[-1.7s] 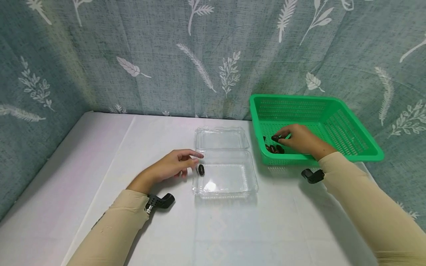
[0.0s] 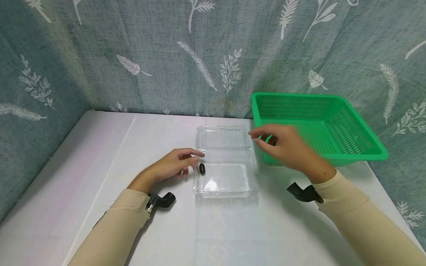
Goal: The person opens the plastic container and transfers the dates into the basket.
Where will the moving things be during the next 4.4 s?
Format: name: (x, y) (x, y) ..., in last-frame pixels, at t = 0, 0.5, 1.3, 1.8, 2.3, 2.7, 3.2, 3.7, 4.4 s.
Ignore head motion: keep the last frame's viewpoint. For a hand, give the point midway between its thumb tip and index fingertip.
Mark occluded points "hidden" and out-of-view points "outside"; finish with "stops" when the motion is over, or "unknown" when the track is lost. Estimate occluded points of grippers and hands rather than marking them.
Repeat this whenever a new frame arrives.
dark brown date: (202, 168) (202, 168) (202, 168) (202, 168) (203, 175) stops
right hand: (247, 139) (220, 156) (200, 168) (199, 169) (198, 176) stops

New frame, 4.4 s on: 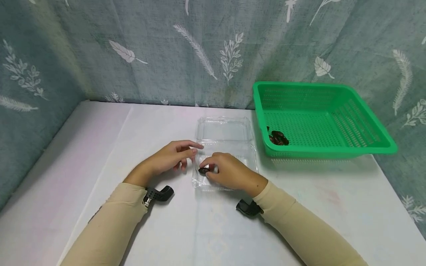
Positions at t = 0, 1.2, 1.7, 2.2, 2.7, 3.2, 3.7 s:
dark brown date: (203, 171) (226, 141) (248, 123) (277, 118) (286, 120) (286, 127) (287, 131)
right hand: (198, 171) (223, 142) (243, 124) (271, 118) (282, 121) (281, 127) (281, 131)

